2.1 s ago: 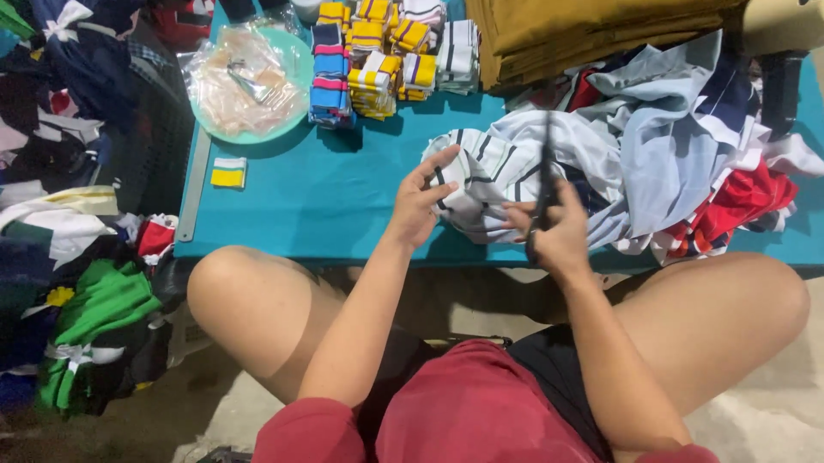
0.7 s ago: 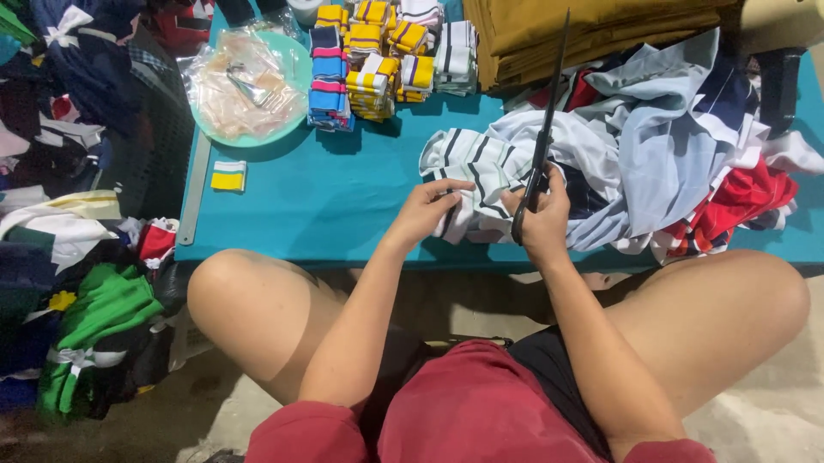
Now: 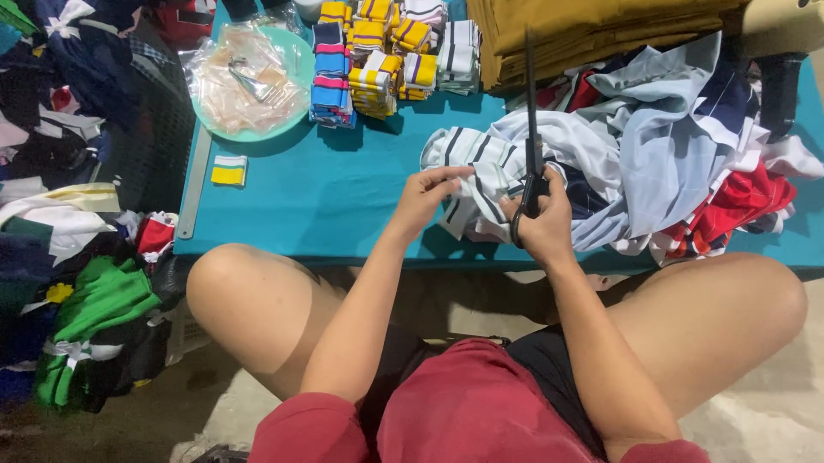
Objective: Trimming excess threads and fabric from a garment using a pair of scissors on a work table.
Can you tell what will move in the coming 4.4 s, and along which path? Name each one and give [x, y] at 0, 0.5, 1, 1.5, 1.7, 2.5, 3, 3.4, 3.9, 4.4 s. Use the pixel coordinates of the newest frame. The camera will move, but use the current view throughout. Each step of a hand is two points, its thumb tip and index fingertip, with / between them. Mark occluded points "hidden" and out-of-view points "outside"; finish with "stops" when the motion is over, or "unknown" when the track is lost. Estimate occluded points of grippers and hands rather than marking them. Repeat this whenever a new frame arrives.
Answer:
large black scissors: [533, 150] [520, 171] [488, 200] [476, 220] [479, 220] [467, 223] stops
white garment with dark stripes: [479, 180] [477, 180] [484, 183] [460, 155] [462, 156] [471, 161] stops
left hand: [455, 185]/[476, 165] [456, 199]/[472, 189] [433, 177]/[452, 163] [413, 142]/[411, 105] [419, 149]/[414, 104] [450, 177]/[441, 115] [453, 181]/[438, 114] [444, 161]/[435, 116] [452, 183]/[438, 113] [453, 186]/[438, 112]
right hand: [497, 201]/[535, 166] [500, 232]/[523, 183] [503, 249]/[491, 213] [522, 265]/[480, 235] [526, 264]/[481, 234] [477, 273]/[464, 235] [469, 275]/[462, 237] [461, 278]/[462, 238] [459, 281]/[465, 238] [455, 281]/[462, 241]

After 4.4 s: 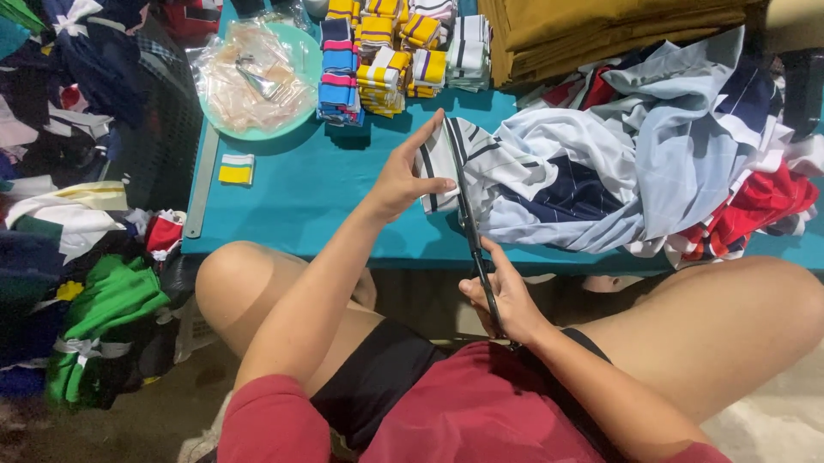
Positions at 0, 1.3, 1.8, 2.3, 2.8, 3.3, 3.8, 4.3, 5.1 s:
white garment with dark stripes: [476, 161] [474, 161] [466, 151] [469, 153] [467, 151] [469, 153] [467, 151] [466, 157] [460, 153]
left hand: [460, 189]/[446, 113] [445, 158]/[436, 112] [447, 168]/[430, 104] [455, 178]/[431, 105] [453, 180]/[426, 106] [457, 183]/[430, 106] [458, 183]/[432, 106] [435, 156]/[434, 111] [425, 143]/[419, 98]

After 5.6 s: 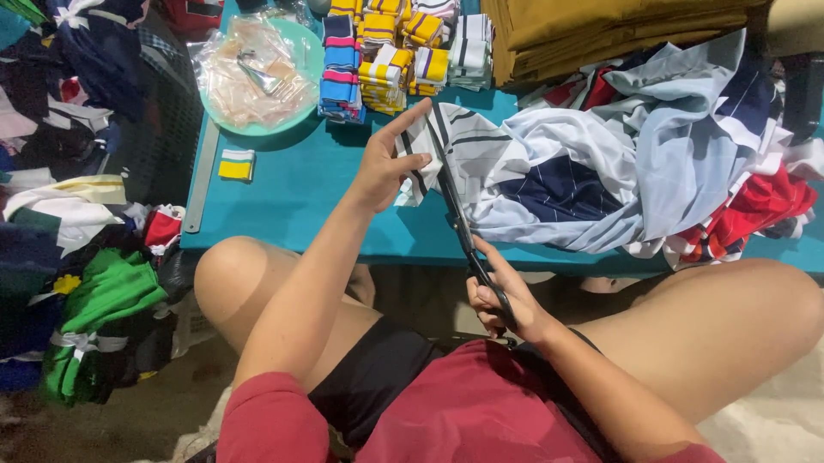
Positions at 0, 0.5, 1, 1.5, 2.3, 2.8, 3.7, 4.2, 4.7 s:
large black scissors: [461, 225] [467, 223] [466, 223] [467, 224] [466, 223] [467, 223] [466, 223] [466, 222] [571, 273]
white garment with dark stripes: [461, 152] [468, 150] [467, 149] [468, 152] [467, 153] [467, 153] [466, 153] [464, 157] [441, 162]
left hand: [433, 157]/[427, 101] [449, 175]/[435, 108] [450, 178]/[431, 104] [443, 155]/[430, 105] [457, 183]/[436, 107] [453, 168]/[437, 106] [453, 182]/[433, 106] [444, 157]/[431, 105] [409, 135]/[424, 123]
right hand: [478, 291]/[463, 239] [477, 290]/[470, 237] [466, 287]/[472, 237] [464, 284]/[472, 237] [467, 288]/[474, 237] [462, 285]/[472, 238] [463, 287]/[471, 240] [462, 285]/[474, 234] [548, 307]/[572, 241]

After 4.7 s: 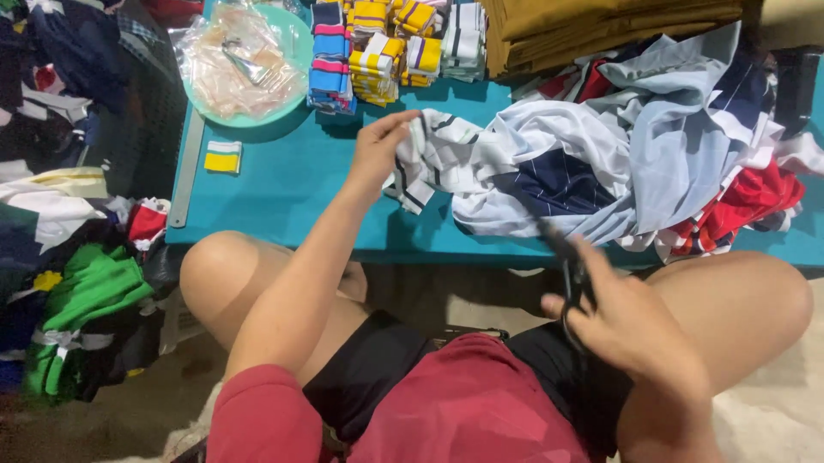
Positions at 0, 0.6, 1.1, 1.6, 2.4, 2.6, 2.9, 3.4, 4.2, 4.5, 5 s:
large black scissors: [570, 268] [498, 134] [435, 93] [607, 36] [550, 154] [587, 150] [567, 126] [503, 152] [549, 124] [530, 128] [527, 135]
white garment with dark stripes: [438, 154] [454, 157] [424, 164] [491, 121] [488, 169] [488, 165] [498, 163] [477, 178] [490, 162] [485, 166] [481, 165]
left hand: [405, 126]/[420, 114] [438, 156]/[442, 96] [417, 153]/[418, 107] [429, 127]/[453, 98] [464, 197]/[475, 193] [458, 193]/[472, 191] [469, 187]/[479, 165] [441, 170]/[440, 168] [447, 153]/[445, 161] [447, 144]/[439, 154] [442, 150]/[440, 157]
right hand: [547, 302]/[571, 235] [483, 202]/[507, 153] [426, 180]/[437, 121] [585, 84]/[617, 5] [562, 214]/[580, 168] [586, 208]/[625, 163] [541, 189]/[582, 144] [510, 211]/[528, 168] [530, 191]/[557, 140] [518, 195]/[550, 142] [515, 195]/[541, 146]

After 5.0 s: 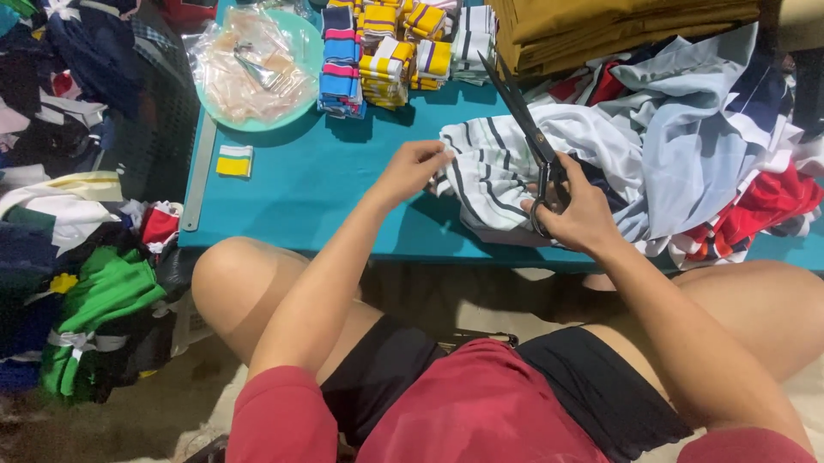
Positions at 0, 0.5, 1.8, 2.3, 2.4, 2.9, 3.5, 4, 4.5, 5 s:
large black scissors: [536, 140] [535, 143] [510, 156] [572, 111] [570, 115] [551, 141] [526, 208] [510, 225] [493, 220] [464, 209]
white garment with dark stripes: [489, 170] [478, 176] [476, 176] [488, 172] [490, 174] [482, 184] [471, 179] [477, 176] [477, 175] [474, 167]
left hand: [450, 155]/[448, 162] [440, 194]/[430, 183] [432, 153]/[448, 125] [463, 177]/[492, 161] [450, 165]/[473, 152] [463, 178]/[470, 169] [428, 140]/[442, 131] [431, 148]/[432, 110] [449, 168]/[441, 116] [437, 163]/[422, 100]
right hand: [523, 201]/[550, 152] [521, 202]/[550, 154] [512, 221]/[529, 167] [536, 175]/[586, 120] [536, 176]/[583, 121] [537, 198]/[553, 153] [558, 225]/[518, 208] [556, 247]/[541, 287] [521, 243]/[487, 248] [479, 247]/[454, 223]

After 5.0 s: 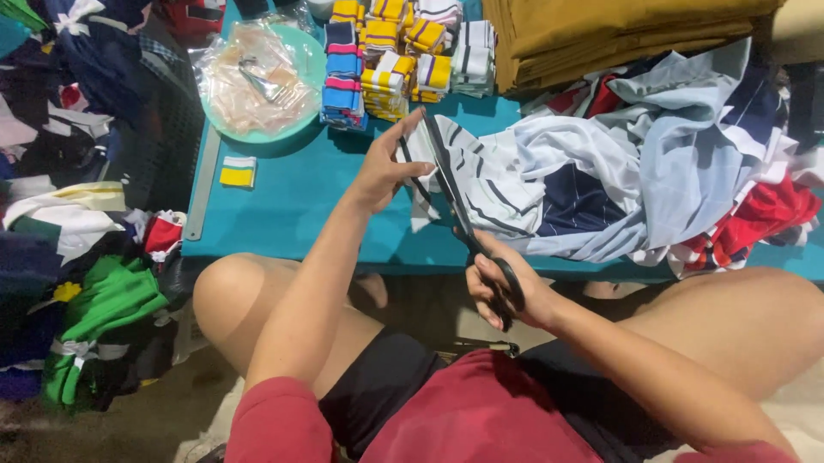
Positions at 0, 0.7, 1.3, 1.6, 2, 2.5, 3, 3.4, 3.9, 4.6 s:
left hand: [437, 173]/[422, 112] [451, 190]/[430, 112] [452, 179]/[430, 111] [440, 156]/[430, 111] [454, 182]/[431, 112] [458, 184]/[430, 110] [449, 166]/[429, 108] [454, 180]/[433, 113] [456, 187]/[431, 112] [445, 172]/[430, 114]
right hand: [479, 256]/[454, 232] [476, 273]/[458, 240] [464, 279]/[457, 244] [463, 281]/[457, 247] [470, 281]/[459, 245] [463, 280]/[457, 246] stops

